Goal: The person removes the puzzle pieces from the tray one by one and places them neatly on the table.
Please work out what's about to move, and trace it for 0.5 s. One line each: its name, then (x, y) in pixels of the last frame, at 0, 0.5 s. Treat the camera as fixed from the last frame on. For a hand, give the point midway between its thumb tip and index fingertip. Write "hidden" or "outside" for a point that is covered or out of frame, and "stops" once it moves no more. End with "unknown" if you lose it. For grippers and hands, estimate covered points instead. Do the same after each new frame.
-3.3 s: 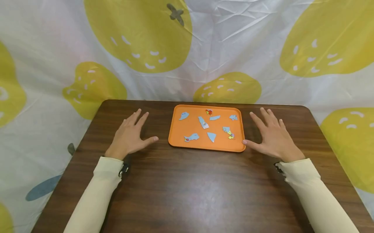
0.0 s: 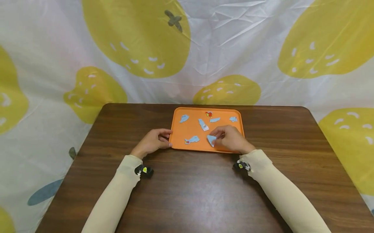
light blue triangular puzzle piece: (212, 140) (203, 142)
right hand: (212, 139) (203, 139)

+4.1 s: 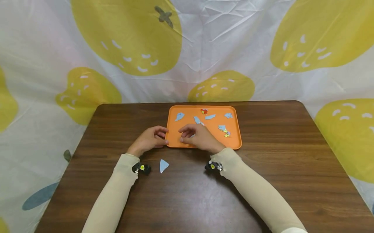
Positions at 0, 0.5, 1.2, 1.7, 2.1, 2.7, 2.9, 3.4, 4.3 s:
curvy blue puzzle piece with red flower: hidden (186, 139) (190, 138) (191, 139) (191, 138) (192, 136) (192, 137) (190, 141) (183, 158)
right hand: (182, 135) (186, 134) (191, 136) (191, 138) (192, 138) (194, 134) (194, 134) (192, 137) (186, 153)

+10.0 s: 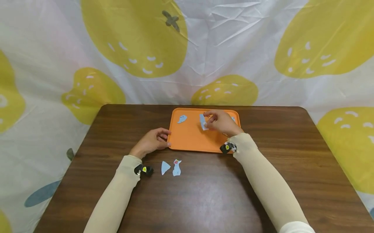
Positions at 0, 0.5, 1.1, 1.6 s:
long blue puzzle piece with pink end: (203, 122) (205, 123) (202, 128) (197, 135)
right hand: (205, 120) (206, 120) (203, 125) (199, 131)

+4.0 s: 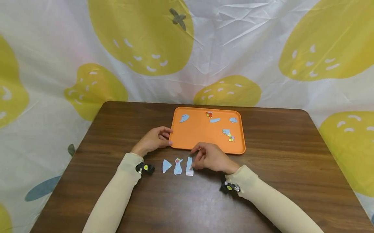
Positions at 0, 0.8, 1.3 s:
right hand: (193, 157) (191, 137) (189, 126)

